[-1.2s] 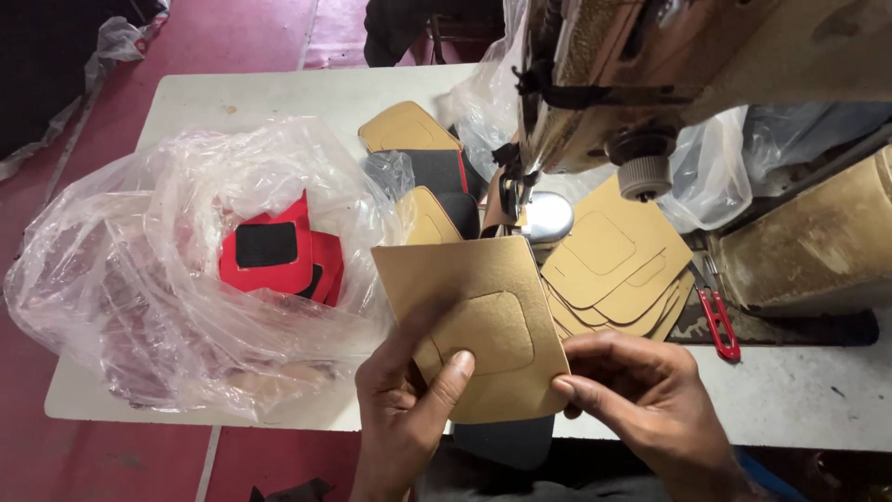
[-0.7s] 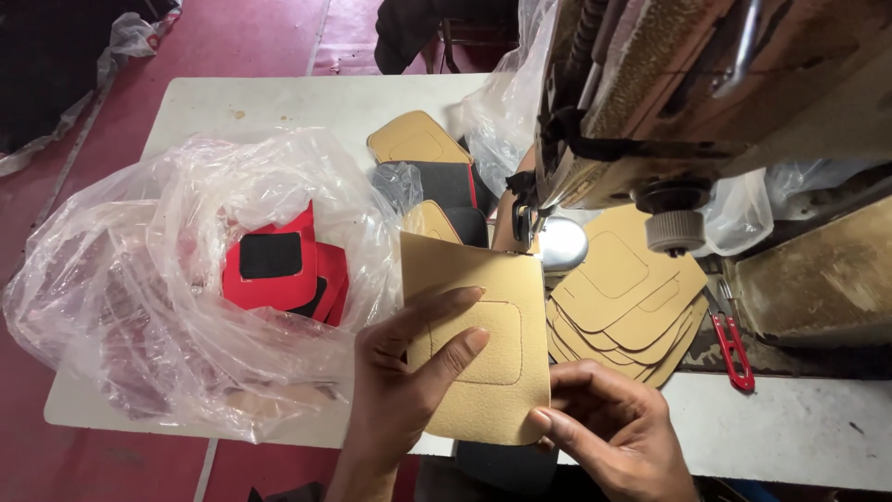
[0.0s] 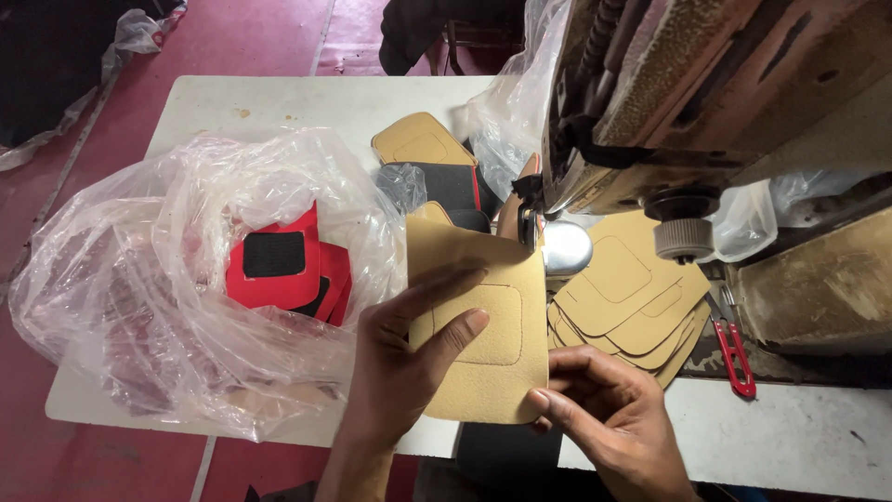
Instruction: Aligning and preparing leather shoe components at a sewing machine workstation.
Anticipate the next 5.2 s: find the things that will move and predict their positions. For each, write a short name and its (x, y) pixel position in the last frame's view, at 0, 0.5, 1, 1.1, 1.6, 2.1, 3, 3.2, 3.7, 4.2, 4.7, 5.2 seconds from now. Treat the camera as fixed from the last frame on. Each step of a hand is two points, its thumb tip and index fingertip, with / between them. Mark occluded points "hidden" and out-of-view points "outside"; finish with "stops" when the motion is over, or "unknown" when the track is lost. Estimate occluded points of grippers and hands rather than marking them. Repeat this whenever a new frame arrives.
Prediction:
tan leather piece with stitched square: (478, 323) (476, 311) (485, 309) (487, 302) (483, 290) (480, 281) (483, 211) (482, 203) (456, 238) (451, 256) (456, 236) (459, 228)
left hand: (481, 326)/(482, 282) (478, 312)/(480, 266) (487, 307)/(487, 260) (488, 299)/(488, 252) (479, 306)/(487, 261) (475, 323)/(484, 283) (484, 249)/(489, 206) (483, 230)/(486, 198) (470, 263)/(468, 232) (484, 287)/(479, 250) (452, 270)/(440, 240) (446, 259)/(448, 238)

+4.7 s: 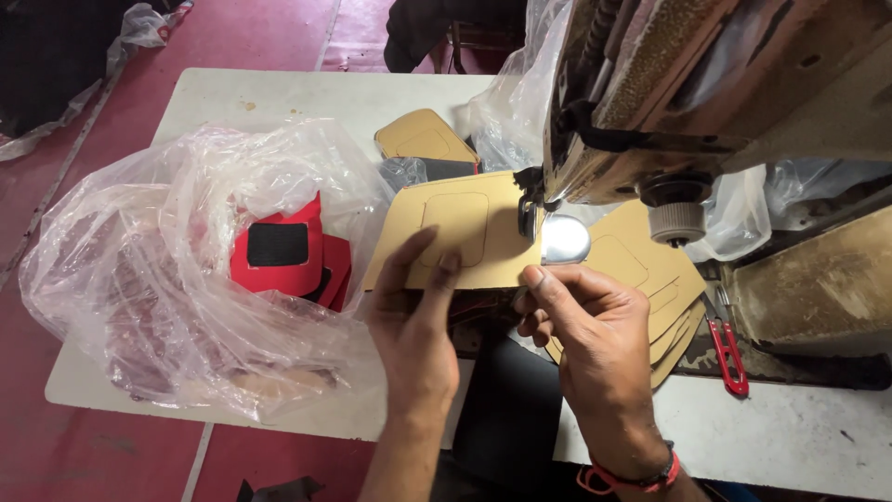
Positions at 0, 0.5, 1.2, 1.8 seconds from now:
tan leather piece with stitched square: (454, 231) (457, 224) (476, 287) (480, 255)
left hand: (450, 265)/(439, 236) (444, 255)/(446, 233) (562, 414)/(526, 329) (478, 329)/(480, 289)

